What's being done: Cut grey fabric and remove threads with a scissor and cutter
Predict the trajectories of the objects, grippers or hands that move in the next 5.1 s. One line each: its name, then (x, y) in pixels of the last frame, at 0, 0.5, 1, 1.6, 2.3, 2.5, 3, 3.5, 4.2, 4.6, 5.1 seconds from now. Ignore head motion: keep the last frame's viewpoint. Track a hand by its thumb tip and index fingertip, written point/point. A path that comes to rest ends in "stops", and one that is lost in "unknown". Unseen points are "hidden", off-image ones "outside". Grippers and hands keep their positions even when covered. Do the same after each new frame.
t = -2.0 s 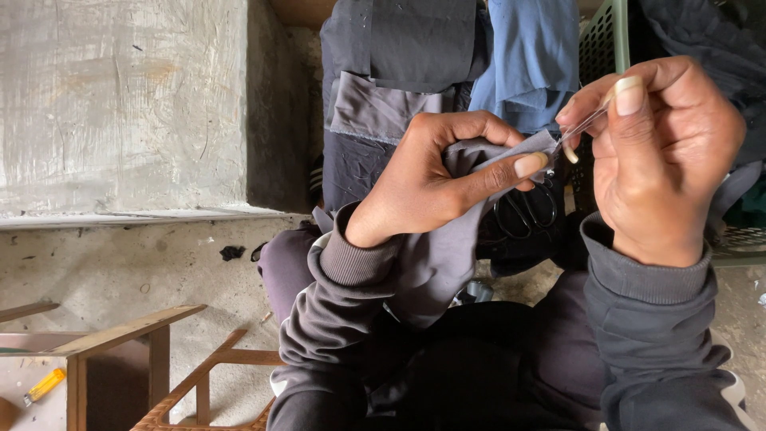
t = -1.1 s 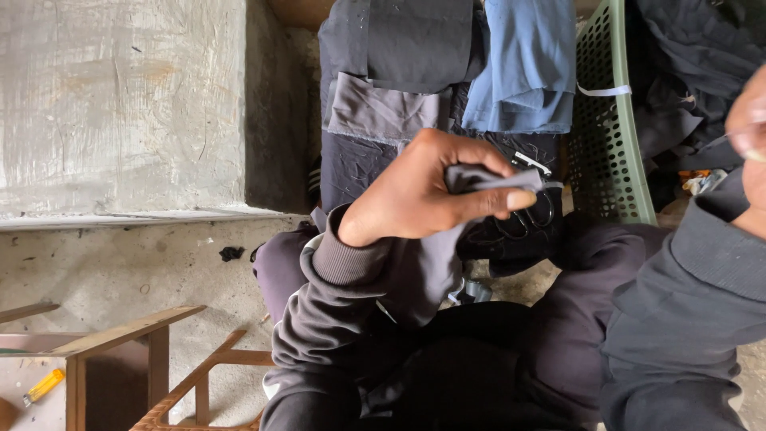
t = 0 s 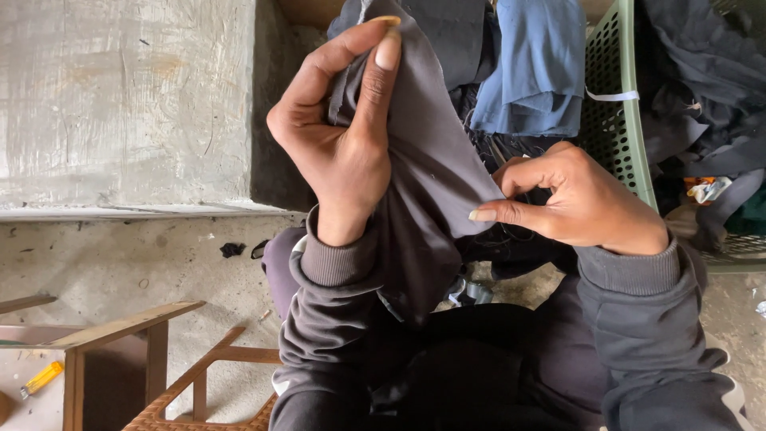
grey fabric piece: (429, 174) (446, 172) (467, 165) (488, 142) (462, 137) (446, 179) (408, 195) (423, 182) (473, 213) (476, 231) (445, 188)
left hand: (391, 50)/(379, 27) (438, 70)/(405, 21) (462, 75)/(447, 63) (547, 161)/(481, 17) (509, 125)/outside (486, 113)/outside (270, 87)/(85, 55) (175, 39)/(8, 44) (447, 145)/(446, 88) (525, 186)/(488, 192) (410, 89)/(379, 133)
right hand: (479, 221)/(509, 224) (506, 238)/(528, 237) (518, 149)/(521, 151) (558, 116)/(549, 138) (515, 208)/(504, 175) (489, 244)/(471, 227) (578, 276)/(596, 255) (645, 219)/(651, 184) (539, 188)/(553, 193) (527, 205)/(529, 191) (579, 202)/(578, 204)

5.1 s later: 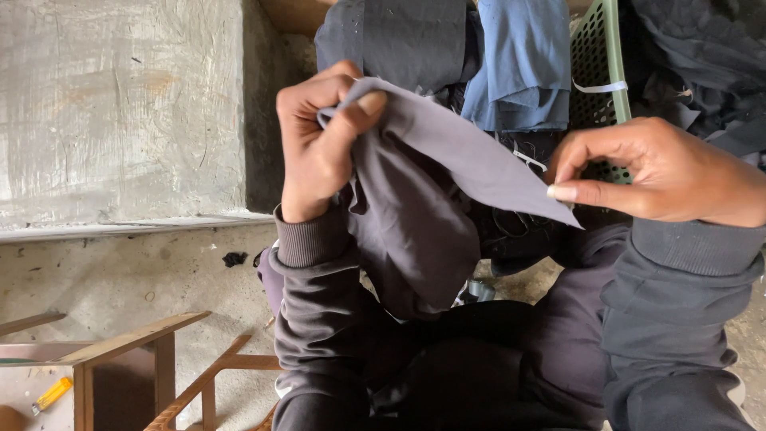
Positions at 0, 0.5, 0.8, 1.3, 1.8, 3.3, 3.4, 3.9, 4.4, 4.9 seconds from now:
grey fabric piece: (425, 192) (404, 180) (398, 163) (445, 224) (449, 229) (472, 217) (472, 217) (479, 215) (495, 222) (501, 227)
small metal thread cutter: (528, 160) hidden hidden hidden hidden (521, 153) (521, 155) (536, 128) (584, 166) (568, 173)
left hand: (380, 97)/(354, 141) (341, 81)/(313, 129) (310, 68)/(319, 99) (486, 166)/(471, 169) (445, 122)/(476, 87) (498, 141)/(494, 137) (500, 142)/(493, 146) (491, 141)/(498, 142) (507, 165)/(513, 155) (517, 167)/(526, 158)
right hand: (561, 199)/(560, 200) (529, 187)/(510, 140) (554, 161)/(554, 112) (525, 216)/(504, 146) (523, 207)/(498, 183) (514, 160)/(529, 141) (514, 170)/(529, 151) (534, 137)/(549, 133) (602, 189)/(577, 204) (592, 168)/(578, 239)

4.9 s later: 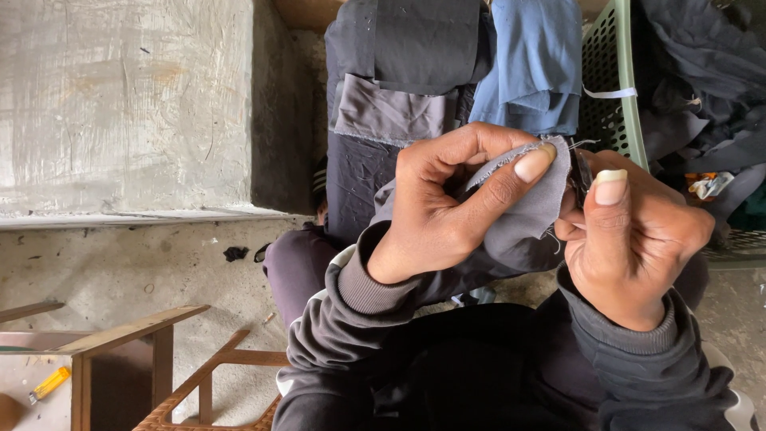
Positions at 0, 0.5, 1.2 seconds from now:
right hand: (608, 169)/(589, 240) (601, 167)/(589, 238) (596, 164)/(574, 235)

